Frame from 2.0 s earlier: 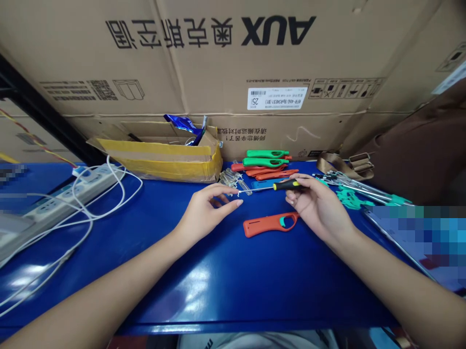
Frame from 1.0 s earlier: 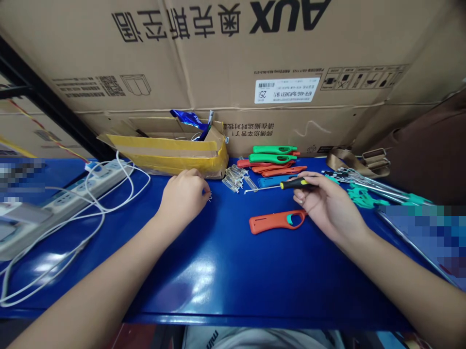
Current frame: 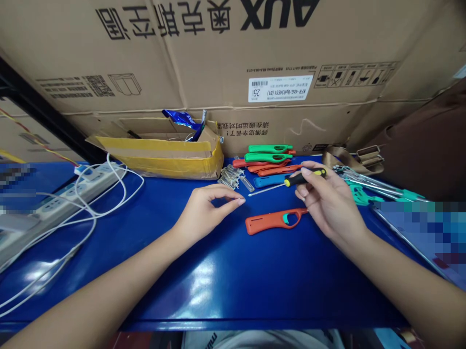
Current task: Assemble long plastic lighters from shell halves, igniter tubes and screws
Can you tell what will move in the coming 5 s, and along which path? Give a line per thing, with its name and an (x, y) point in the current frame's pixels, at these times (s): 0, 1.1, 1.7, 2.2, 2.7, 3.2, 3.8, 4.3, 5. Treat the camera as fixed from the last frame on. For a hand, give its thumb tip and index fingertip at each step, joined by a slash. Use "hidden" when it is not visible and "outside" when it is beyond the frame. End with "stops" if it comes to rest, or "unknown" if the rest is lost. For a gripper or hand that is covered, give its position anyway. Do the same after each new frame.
black and yellow screwdriver: (290, 181) (289, 191) (287, 195) (286, 196) (281, 207) (281, 209) stops
small silver screw: (246, 197) (248, 208) (244, 217) (254, 229) (253, 236) hidden hidden hidden hidden
left hand: (245, 201)/(245, 202) (249, 212)/(249, 212) (259, 226)/(259, 212) (261, 246)/(266, 224) (267, 251)/(268, 228) stops
right hand: (302, 171)/(306, 165) (294, 184)/(307, 170) (293, 187)/(301, 161) (282, 174)/(286, 174) (276, 195)/(280, 191) (274, 200)/(278, 193) (273, 203)/(276, 194) stops

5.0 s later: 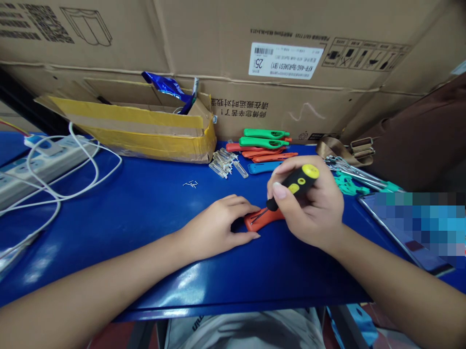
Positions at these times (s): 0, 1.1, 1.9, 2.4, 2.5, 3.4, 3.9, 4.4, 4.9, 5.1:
black and yellow screwdriver: (279, 197) (278, 197) (272, 191) (272, 192) (270, 192) (281, 202) (277, 199) (285, 206) (280, 200) (286, 205)
long orange lighter with green trigger: (279, 214) (267, 219) (284, 210) (284, 206) (284, 206) (263, 220) (276, 214) (266, 219) (282, 213) (261, 219)
left hand: (260, 236)/(265, 214) (258, 235)/(258, 226) (258, 235)/(261, 217) (258, 234)/(258, 223) (259, 234)/(259, 222) (259, 234)/(262, 220) stops
right hand: (271, 190)/(277, 176) (268, 207)/(260, 163) (275, 196)/(252, 162) (265, 203)/(257, 166) (270, 201)/(255, 166) (270, 210)/(262, 182) (285, 213)/(261, 180) (281, 213)/(265, 184) (298, 210)/(269, 183) (275, 214)/(265, 184)

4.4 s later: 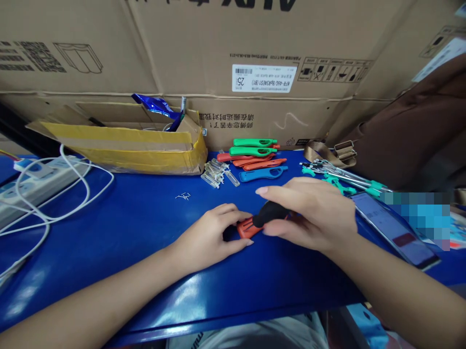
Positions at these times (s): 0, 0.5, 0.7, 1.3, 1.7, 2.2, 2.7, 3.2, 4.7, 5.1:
black and yellow screwdriver: (265, 214) hidden (266, 213) (265, 201) (263, 198) (259, 201) (264, 199) (268, 210) (284, 182) (288, 182)
long orange lighter with green trigger: (255, 227) (269, 220) (250, 228) (264, 221) (268, 218) (268, 217) (267, 220) (272, 216) (256, 215) (243, 212)
left hand: (252, 241)/(254, 225) (252, 241)/(254, 225) (251, 241)/(252, 226) (251, 242)/(252, 225) (252, 243)/(252, 225) (251, 241)/(251, 226) (251, 242)/(252, 227) (251, 236)/(250, 232) (238, 226)/(250, 206) (221, 218)/(238, 208)
right hand: (262, 221)/(247, 195) (276, 218)/(248, 194) (257, 222)/(247, 195) (253, 211)/(241, 178) (260, 202)/(244, 174) (262, 207)/(242, 183) (257, 203)/(241, 179) (247, 223)/(243, 198) (293, 185)/(285, 181) (296, 189)/(292, 185)

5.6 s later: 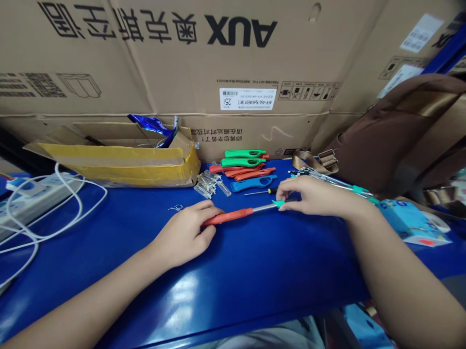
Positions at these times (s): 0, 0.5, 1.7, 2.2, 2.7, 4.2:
long orange lighter with green trigger: (234, 215) (234, 219) (234, 217) (234, 215) (233, 219) (133, 203)
left hand: (210, 226)/(222, 225) (239, 226)/(226, 239) (233, 227)/(229, 228) (224, 223)/(228, 215) (225, 226)/(230, 220) (142, 209)/(146, 207)
right hand: (279, 209)/(280, 205) (258, 217)/(252, 219) (256, 214)/(254, 216) (254, 216)/(254, 218) (247, 221)/(243, 220) (254, 206)/(245, 189)

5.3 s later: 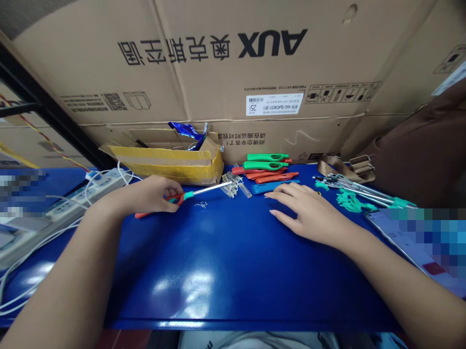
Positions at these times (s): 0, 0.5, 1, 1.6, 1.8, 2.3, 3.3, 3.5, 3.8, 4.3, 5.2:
black and yellow screwdriver: (275, 197) (275, 197) (275, 197) (275, 197) (275, 197) (275, 197) (300, 198) (309, 196) (311, 200) hidden hidden
long orange lighter with green trigger: (172, 200) (164, 205) (170, 197) (167, 201) (167, 201) (162, 204) stops
blue lighter shell half: (271, 186) (271, 186) (271, 186) (271, 186) (271, 186) (271, 186) (271, 186) (271, 186) (271, 186) (272, 187) (265, 209)
blue lighter shell half: hidden hidden hidden hidden hidden hidden (273, 190) (273, 190) (273, 190) (273, 190) (265, 214)
left hand: (178, 207)/(181, 201) (166, 210)/(171, 209) (173, 207)/(176, 203) (167, 210)/(172, 203) (170, 208)/(172, 203) (209, 186)/(202, 191) (242, 236)/(237, 239) (242, 236)/(237, 239) (243, 235)/(237, 239) (244, 235)/(238, 239) (246, 224)/(241, 208)
right hand: (273, 210)/(265, 198) (273, 211)/(265, 198) (273, 211)/(267, 202) (273, 212)/(267, 204) (274, 213)/(267, 205) (280, 198)/(277, 201) (305, 196)/(303, 199) (312, 197)/(309, 200) (315, 199)/(310, 203) (294, 193)/(289, 185) (289, 214)/(289, 218)

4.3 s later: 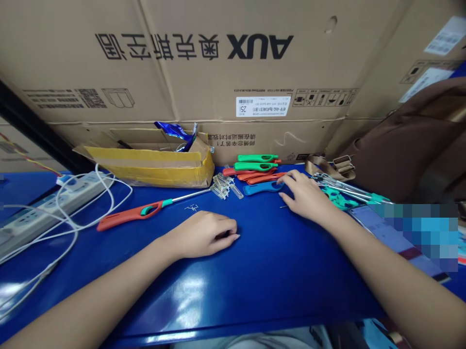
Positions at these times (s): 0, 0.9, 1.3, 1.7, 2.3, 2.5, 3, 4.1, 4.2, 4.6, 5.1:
blue lighter shell half: (265, 188) (259, 211) (255, 221) (261, 206) (259, 241) (263, 239) (259, 236) (261, 230) stops
blue lighter shell half: (265, 191) (258, 215) (254, 227) (256, 226) (252, 219) (256, 218) (254, 215) (252, 210) stops
metal igniter tube with wires: hidden hidden hidden hidden hidden hidden hidden (341, 183) (340, 185) (341, 169) (285, 200)
left hand: (237, 238)/(232, 242) (239, 226)/(234, 209) (243, 235)/(248, 219) (244, 232)/(244, 214) (244, 230)/(247, 216) (249, 239)/(253, 224) (241, 233)/(248, 224) (244, 243)/(250, 231) (244, 242)/(250, 230) (246, 243)/(251, 227) (241, 236)/(250, 223)
right hand: (285, 192)/(279, 185) (281, 213)/(281, 218) (277, 226)/(277, 231) (277, 198)/(273, 202) (272, 228)/(278, 232) (273, 228)/(273, 225) (272, 225)/(271, 224) (350, 193)/(344, 191) (348, 193)/(343, 190) (344, 176)/(341, 172) (295, 203)/(292, 202)

